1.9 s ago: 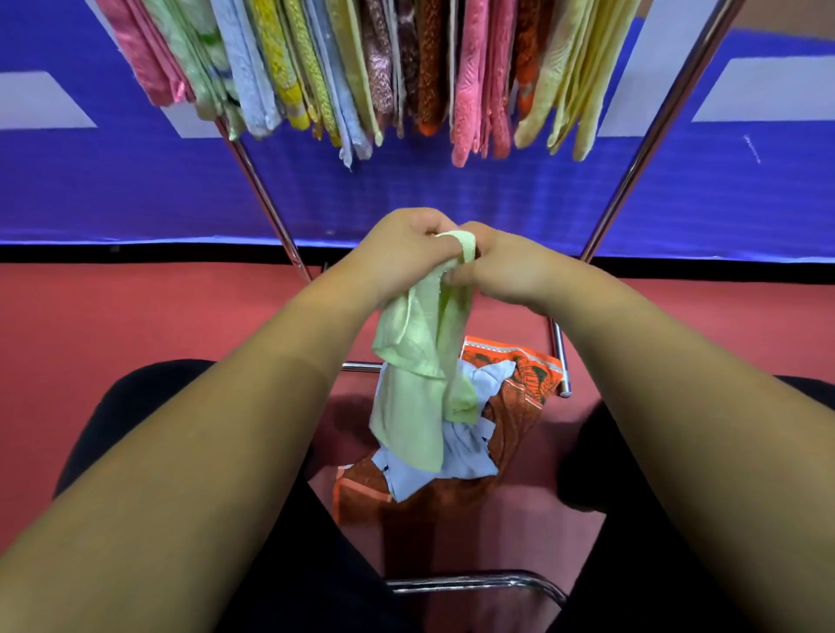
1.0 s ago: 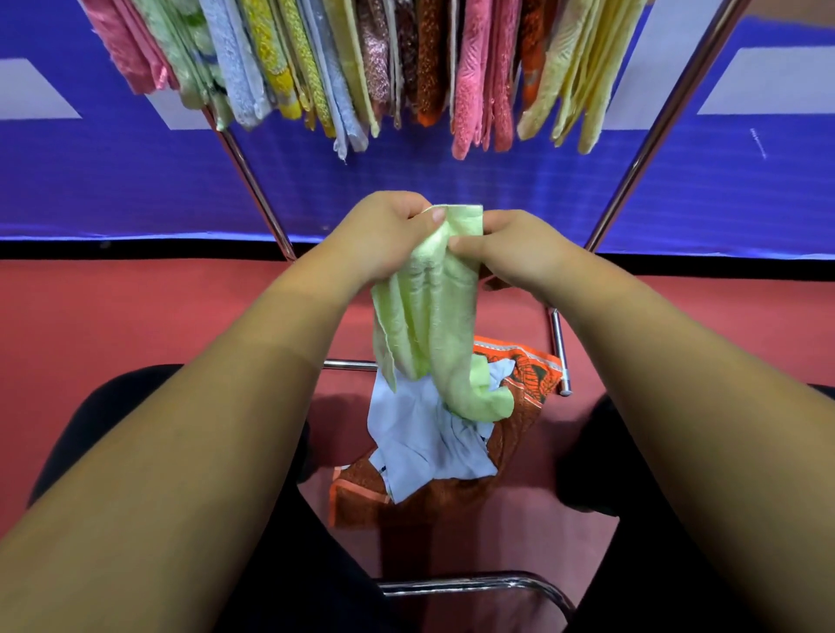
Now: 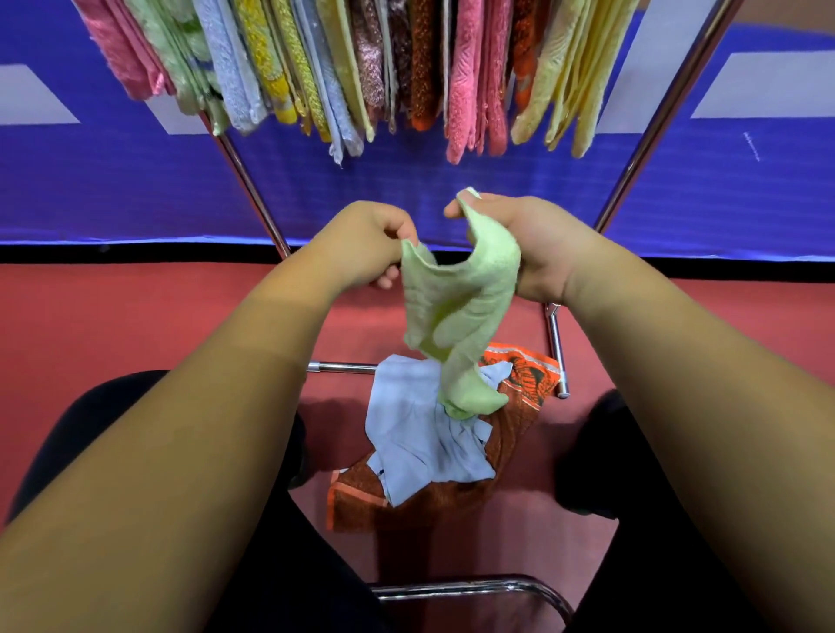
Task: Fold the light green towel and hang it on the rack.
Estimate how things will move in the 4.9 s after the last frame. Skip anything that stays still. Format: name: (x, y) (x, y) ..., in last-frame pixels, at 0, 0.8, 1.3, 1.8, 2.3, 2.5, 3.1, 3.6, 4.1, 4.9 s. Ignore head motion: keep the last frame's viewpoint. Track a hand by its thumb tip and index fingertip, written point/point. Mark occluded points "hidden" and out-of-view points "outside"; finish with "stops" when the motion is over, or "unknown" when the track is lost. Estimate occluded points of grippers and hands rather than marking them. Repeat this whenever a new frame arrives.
light green towel: (459, 311) (452, 305) (454, 317) (448, 324) (440, 319) (442, 320) (448, 317) (467, 303) (475, 301) (445, 333)
left hand: (398, 258)/(408, 260) (404, 234)/(425, 224) (430, 240)/(432, 254) (429, 248)/(433, 233) (436, 238)/(437, 217) (443, 240)/(443, 220) (435, 250)/(444, 214) (415, 261)/(413, 248) (396, 270)/(398, 284) (378, 231)/(359, 230)
right hand: (464, 200)/(456, 219) (467, 211)/(449, 221) (444, 232)/(440, 259) (447, 239)/(437, 252) (443, 239)/(441, 251) (440, 239)/(445, 254) (451, 230)/(466, 222) (471, 201)/(482, 207) (491, 193)/(509, 198) (522, 207)/(546, 207)

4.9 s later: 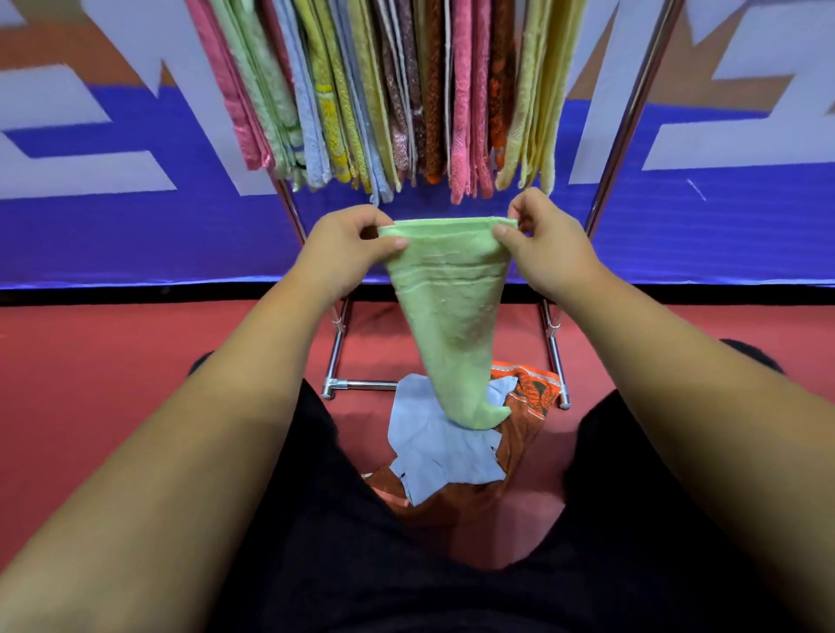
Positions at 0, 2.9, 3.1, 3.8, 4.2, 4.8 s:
light green towel: (451, 313) (455, 161) (455, 156) (402, 66) (420, 107) (449, 49)
right hand: (500, 225)/(516, 225) outside outside unknown

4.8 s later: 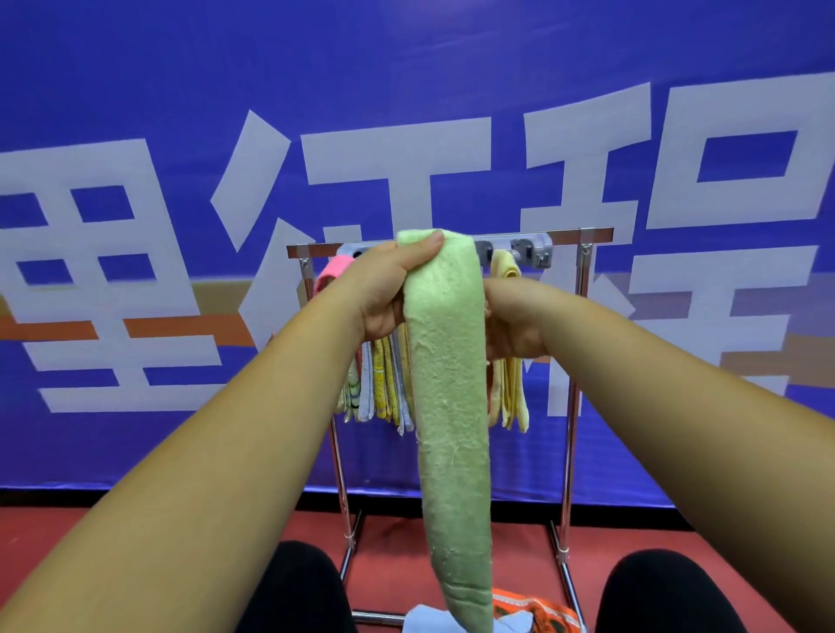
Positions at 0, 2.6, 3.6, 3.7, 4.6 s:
light green towel: (450, 392) (479, 324) (509, 304) (514, 286) (518, 259)
left hand: (443, 244)/(449, 257) (430, 317)/(438, 323) (477, 281)/(480, 261) (485, 275)/(489, 259) (479, 255)/(490, 252)
right hand: (456, 297)/(447, 315) (495, 341)/(498, 345) (528, 277)/(514, 277) (537, 269)/(524, 267) (546, 264)/(535, 256)

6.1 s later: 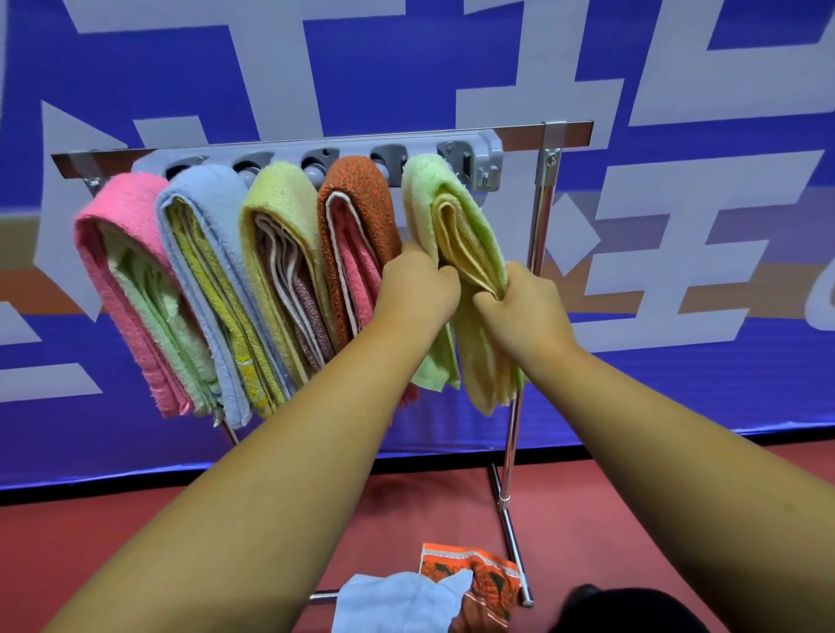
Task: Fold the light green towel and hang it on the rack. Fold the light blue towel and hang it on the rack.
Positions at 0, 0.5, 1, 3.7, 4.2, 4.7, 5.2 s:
light green towel: (437, 183) (432, 184) (429, 184) hidden hidden hidden (395, 406)
light blue towel with stripes: (398, 604) (398, 604) (398, 604) outside outside (413, 573) (384, 526)
left hand: (437, 269)/(423, 259) (427, 309)/(423, 310) (440, 329)/(417, 350) outside unknown
right hand: (488, 292)/(499, 293) (464, 313)/(479, 298) (472, 323)/(478, 322) outside (435, 627)/(435, 630) (393, 526)/(408, 540) (403, 523)/(403, 505)

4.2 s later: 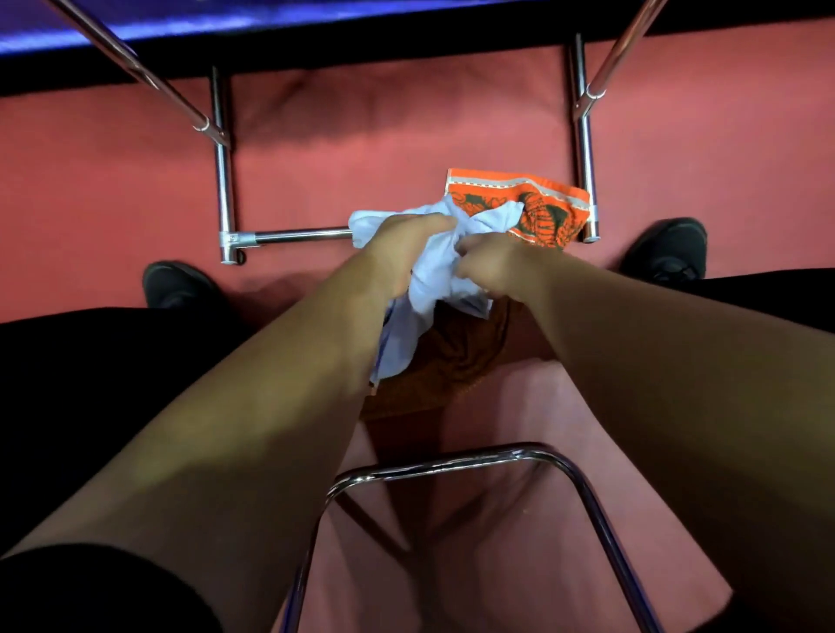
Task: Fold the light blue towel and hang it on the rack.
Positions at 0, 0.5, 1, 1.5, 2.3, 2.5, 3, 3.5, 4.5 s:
light blue towel with stripes: (431, 274) (447, 240) hidden hidden (361, 150) (417, 57) (254, 168) (255, 144) hidden
right hand: (472, 272)/(473, 276) (413, 119)/(445, 153) (466, 69)/(453, 23) (311, 65)/(296, 7) outside outside (364, 9)/outside outside unknown

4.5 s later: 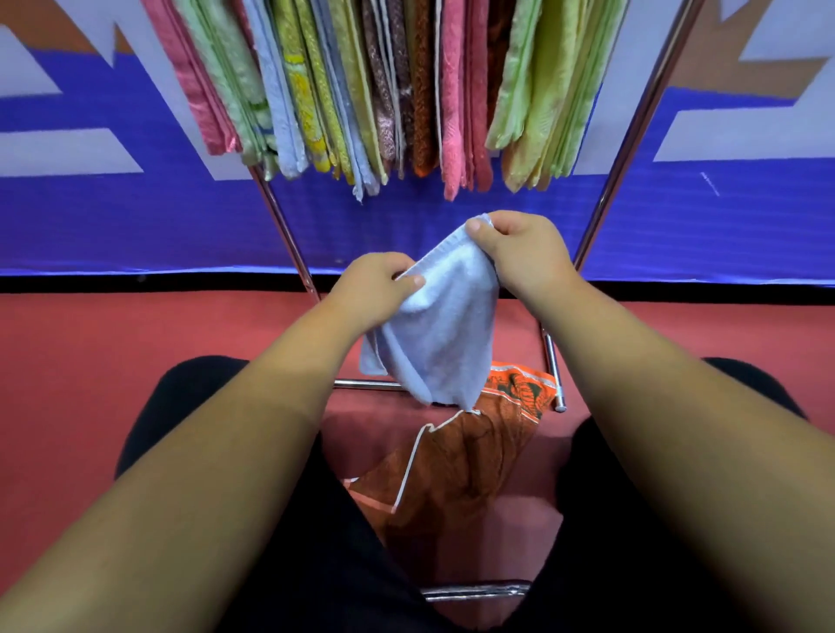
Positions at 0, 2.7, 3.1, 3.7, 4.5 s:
light blue towel with stripes: (441, 317) outside (441, 34) (451, 81) (444, 100)

